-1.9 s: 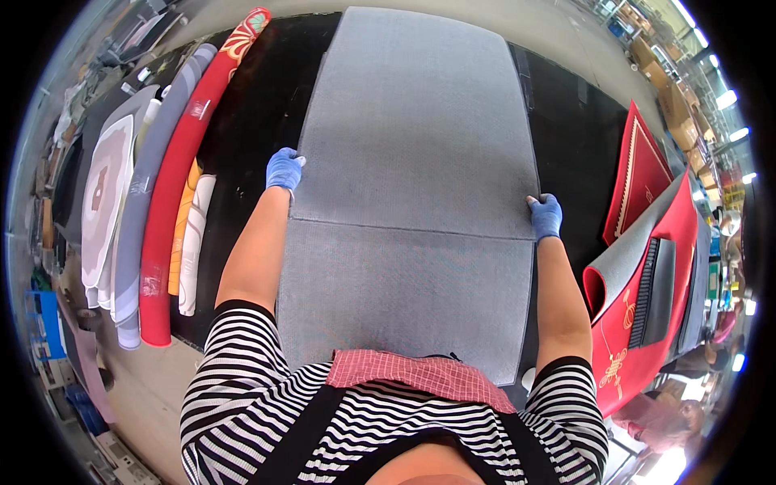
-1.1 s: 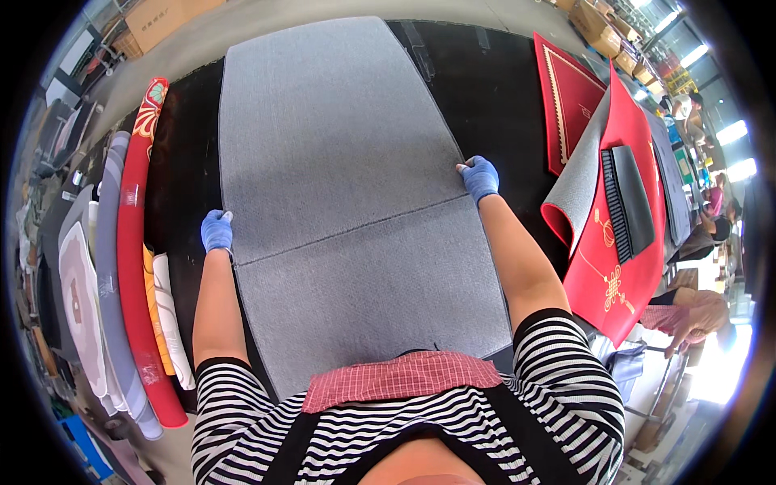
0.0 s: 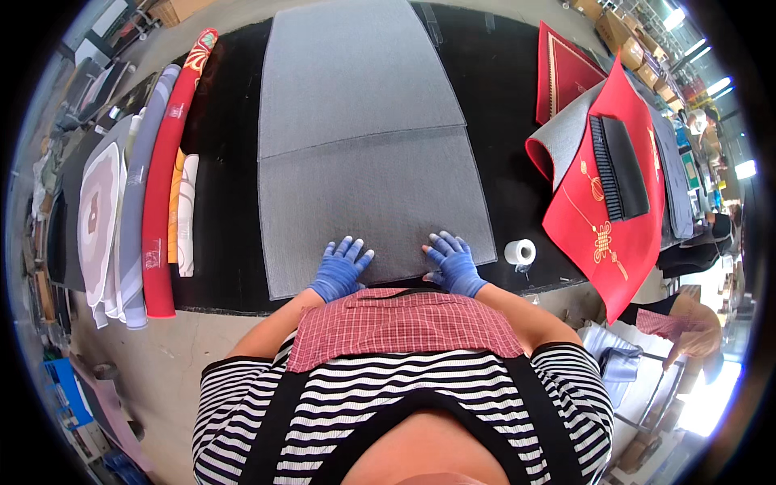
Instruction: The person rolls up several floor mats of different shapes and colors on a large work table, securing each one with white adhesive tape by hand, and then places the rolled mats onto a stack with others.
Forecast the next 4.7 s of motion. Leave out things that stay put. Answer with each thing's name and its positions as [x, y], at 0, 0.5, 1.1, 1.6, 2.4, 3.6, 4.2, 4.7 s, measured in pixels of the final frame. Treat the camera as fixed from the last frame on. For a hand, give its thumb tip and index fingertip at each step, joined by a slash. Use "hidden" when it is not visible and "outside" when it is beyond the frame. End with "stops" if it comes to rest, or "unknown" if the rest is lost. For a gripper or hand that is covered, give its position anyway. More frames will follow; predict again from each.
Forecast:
grey floor mat: [364, 145] [364, 134] [372, 132] [366, 133] [364, 147] [358, 115] [354, 157] [366, 156]
left hand: [362, 283]/[371, 253] [369, 259]/[367, 221] [365, 239]/[364, 229] [380, 228]/[367, 225] [386, 226]/[366, 226] [334, 227]/[320, 228] [314, 232]/[295, 230] [316, 249]/[301, 232]
right hand: [426, 279]/[425, 247] [407, 219]/[414, 216] [390, 243]/[388, 229] [392, 228]/[396, 218] [443, 216]/[462, 215] [426, 201]/[444, 175] [439, 201]/[453, 176] [437, 227]/[447, 210]

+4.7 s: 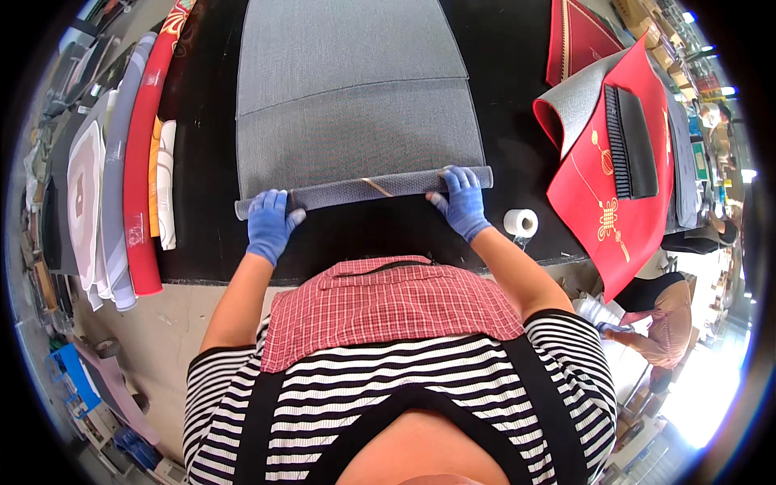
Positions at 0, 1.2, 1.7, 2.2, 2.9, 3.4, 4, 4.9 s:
grey floor mat: [354, 109] [348, 83] [347, 70] [348, 52] [337, 33] [359, 98] [354, 86] [353, 57]
left hand: [300, 211]/[283, 193] [280, 132]/[273, 139] [328, 119]/[314, 114] [331, 97]/[326, 91] [346, 87]/[333, 66] [343, 211]/[336, 174] [338, 170]/[334, 128] [340, 120]/[338, 96]
right hand: [432, 188]/[443, 171] [431, 118]/[437, 114] [396, 125]/[396, 102] [386, 95]/[379, 73] [374, 85]/[377, 57] [380, 207]/[380, 182] [371, 161]/[370, 126] [379, 109]/[372, 93]

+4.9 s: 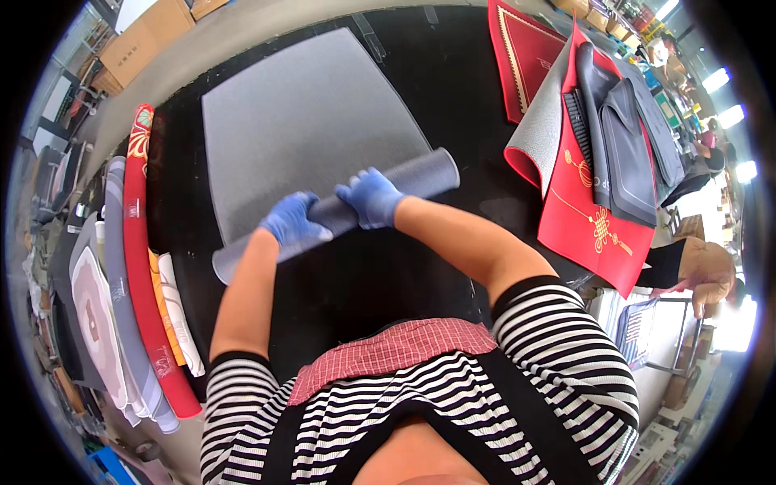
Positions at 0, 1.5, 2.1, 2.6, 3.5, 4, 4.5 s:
grey floor mat: [321, 164] [336, 172] [318, 162] [344, 254] [369, 271] [384, 285] [365, 297]
white tape roll: [521, 274] [521, 274] [521, 274] [521, 274] [521, 274] [516, 272] [419, 251]
left hand: [327, 234]/[318, 206] [328, 167]/[315, 164] [325, 163]/[311, 169] [355, 306]/[333, 277] [367, 304]/[337, 250] [375, 322]/[350, 265] [381, 319]/[354, 270]
right hand: [360, 211]/[349, 196] [348, 194]/[333, 150] [347, 191]/[336, 158] [377, 289]/[351, 240] [370, 232]/[386, 236] [521, 265]/[525, 259] [407, 248]/[409, 239]

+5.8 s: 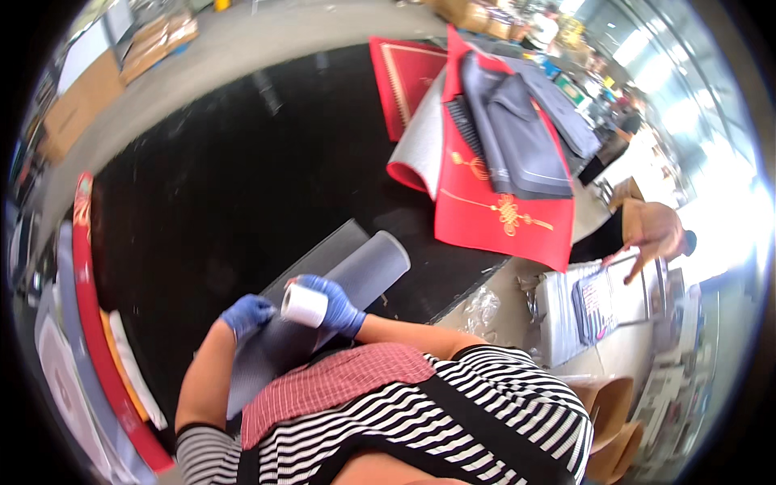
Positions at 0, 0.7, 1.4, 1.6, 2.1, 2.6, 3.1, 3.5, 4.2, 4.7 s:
grey floor mat: [315, 309] [321, 298] [302, 315] [290, 314] [262, 272] [243, 233] [281, 269] [279, 269] [241, 212] [295, 285]
white tape roll: [304, 304] [301, 305] [282, 296] [284, 299] [240, 243] [213, 206] [283, 314] [235, 264] [211, 238] [273, 325]
left hand: [277, 313]/[278, 315] [284, 309]/[287, 314] [297, 337]/[277, 314] [294, 337]/[273, 301] [266, 296]/[235, 258] [241, 261]/[215, 230] [267, 309]/[245, 283] [264, 323]/[229, 284] [222, 254]/[206, 219] [265, 334]/[251, 303]
right hand: [300, 305]/[293, 282] [298, 286]/[287, 282] [283, 298]/[278, 285] [283, 306]/[274, 282] [247, 242]/[241, 232] [217, 200]/[211, 200] [273, 301]/[267, 302] [240, 273]/[229, 259] [215, 241]/[208, 227] [267, 322]/[256, 311]

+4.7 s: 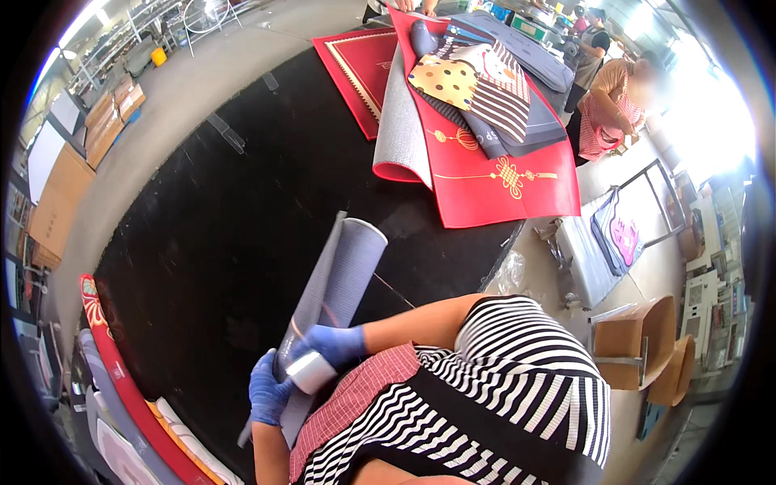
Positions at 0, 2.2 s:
grey floor mat: [318, 321] [220, 279]
white tape roll: [310, 371] [249, 310]
left hand: [306, 379]/[283, 353] [226, 310]/[203, 290]
right hand: [303, 369]/[289, 362] [236, 319]/[227, 314]

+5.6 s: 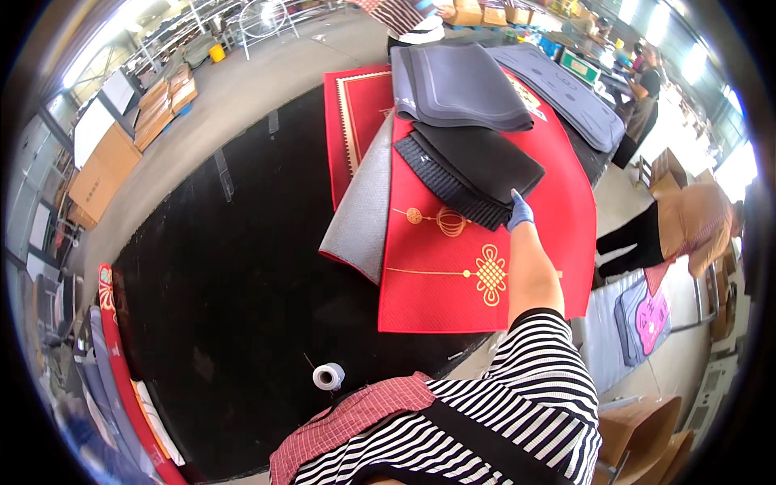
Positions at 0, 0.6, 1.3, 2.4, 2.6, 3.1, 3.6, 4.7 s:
black ribbed Happy & Lucky mats: [470, 172] [449, 157] [210, 400] [196, 334] [169, 281] [202, 394] [198, 406] [184, 404]
right hand: [513, 187]/[510, 195] [489, 116]/[484, 105] [278, 363]/[287, 356] [97, 281]/[100, 272] [54, 287]/[55, 266] [272, 430]/[287, 430] [270, 360]/[279, 355] [225, 406]/[226, 395]

